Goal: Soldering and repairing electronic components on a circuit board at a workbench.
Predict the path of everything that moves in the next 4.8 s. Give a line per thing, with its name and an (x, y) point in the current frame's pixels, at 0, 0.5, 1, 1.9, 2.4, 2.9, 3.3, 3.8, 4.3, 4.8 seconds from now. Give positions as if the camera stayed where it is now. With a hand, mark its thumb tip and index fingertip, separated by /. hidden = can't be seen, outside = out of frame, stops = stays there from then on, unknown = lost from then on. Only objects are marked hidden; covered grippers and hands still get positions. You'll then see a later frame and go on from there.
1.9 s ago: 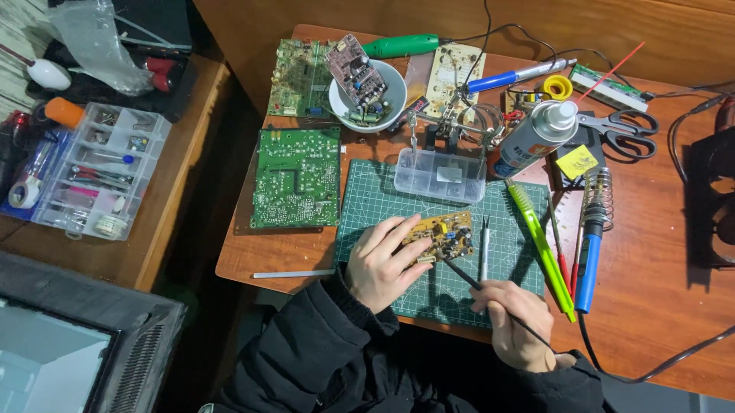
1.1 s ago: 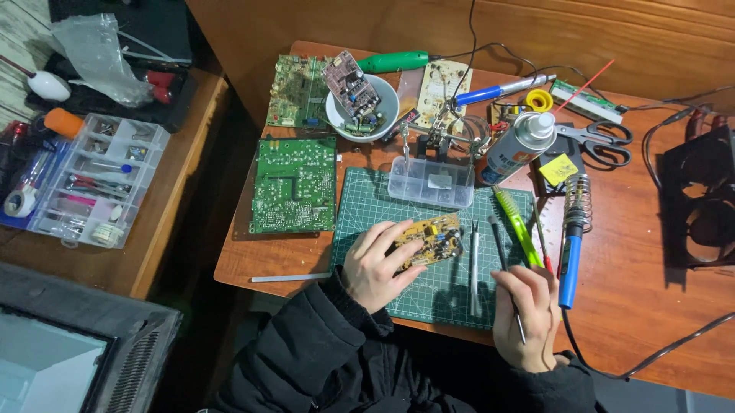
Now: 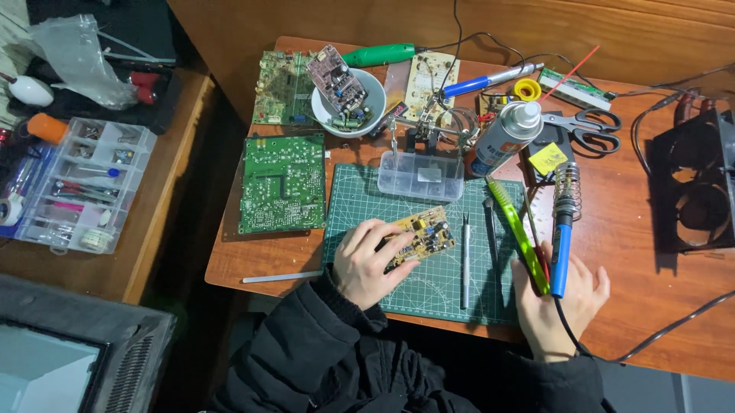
blue soldering iron with black collar: (562, 239) (564, 249) (575, 323) (513, 305) (504, 310) (505, 311) (505, 311) (505, 310) (507, 312) (511, 307)
right hand: (517, 261)/(539, 248) (546, 247)/(569, 218) (576, 308)/(573, 298) (488, 294)/(491, 281) (478, 293)/(480, 286) (479, 295)/(481, 285) (480, 297)/(482, 285) (480, 295)/(481, 283) (483, 296)/(485, 285) (485, 295)/(488, 282)

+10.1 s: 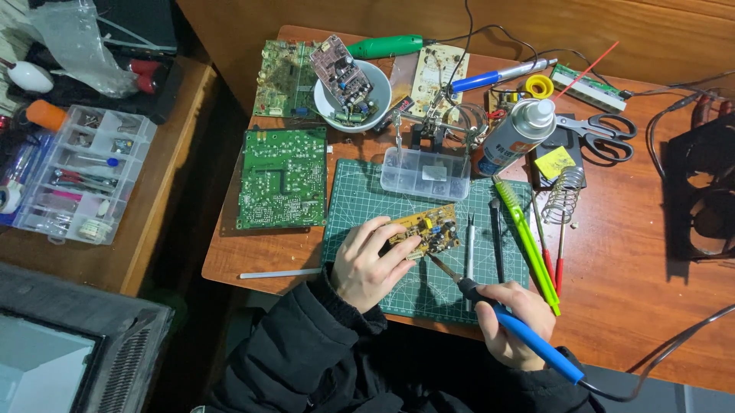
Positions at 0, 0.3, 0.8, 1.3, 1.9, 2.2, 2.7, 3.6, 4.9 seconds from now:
blue soldering iron with black collar: (502, 315) (508, 321) (510, 320) (507, 319) (506, 319) (507, 318) (506, 318) (513, 321) (527, 318)
left hand: (412, 256)/(414, 238) (412, 257)/(415, 239) (412, 256)/(415, 238) (412, 256)/(415, 238) (412, 256)/(415, 238) (413, 256)/(414, 237) (413, 256)/(414, 238) (413, 259)/(414, 239) (413, 255)/(406, 256)
right hand: (480, 303)/(479, 289) (489, 307)/(487, 295) (487, 303)/(487, 293) (486, 306)/(485, 294) (485, 306)/(485, 294) (486, 305)/(484, 294) (486, 305)/(484, 294) (494, 302)/(493, 293) (517, 299)/(516, 287)

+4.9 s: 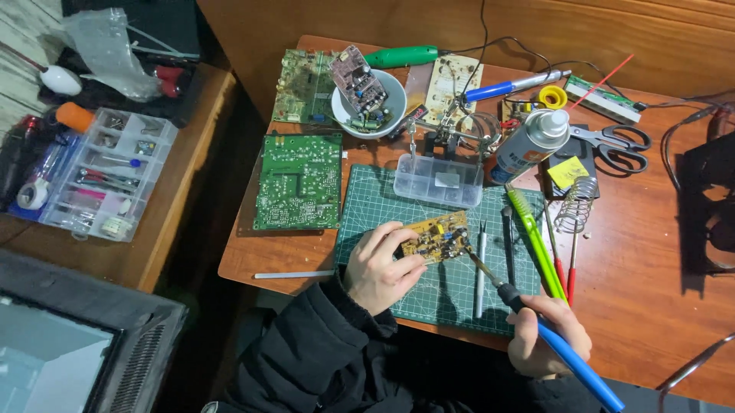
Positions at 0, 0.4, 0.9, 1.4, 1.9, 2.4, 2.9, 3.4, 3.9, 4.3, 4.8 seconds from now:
blue soldering iron with black collar: (539, 326) (551, 324) (548, 310) (546, 311) (543, 310) stops
right hand: (528, 307)/(528, 295) (543, 312)/(540, 294) (538, 303)/(539, 287) (536, 302)/(539, 288) (533, 303)/(534, 287) stops

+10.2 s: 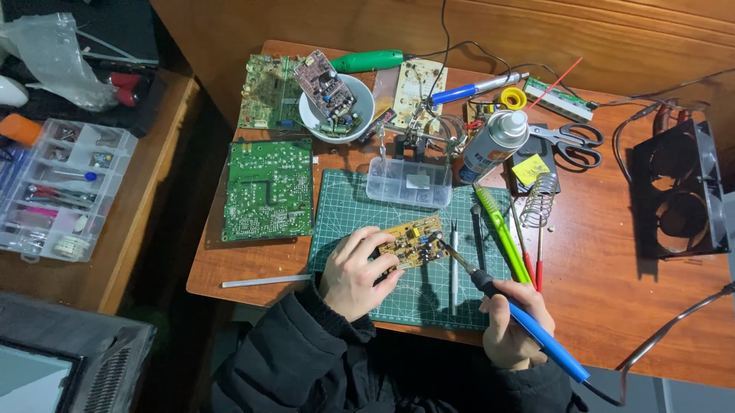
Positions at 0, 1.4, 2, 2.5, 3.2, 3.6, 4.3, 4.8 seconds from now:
blue soldering iron with black collar: (510, 307) (510, 309) (510, 308) (510, 308) (517, 312) (508, 321) (490, 317) (487, 315)
left hand: (400, 264)/(392, 264) (400, 265)/(391, 265) (399, 264)/(391, 265) (400, 265)/(391, 265) (400, 264)/(392, 261) (405, 268)/(403, 263) (412, 283)/(407, 247) (412, 283)/(407, 248)
right hand: (498, 298)/(498, 283) (500, 299)/(499, 283) (499, 298)/(498, 282) (500, 298)/(498, 282) (507, 302)/(505, 288) (492, 305)/(493, 295) (467, 300)/(466, 289) (465, 299)/(466, 286)

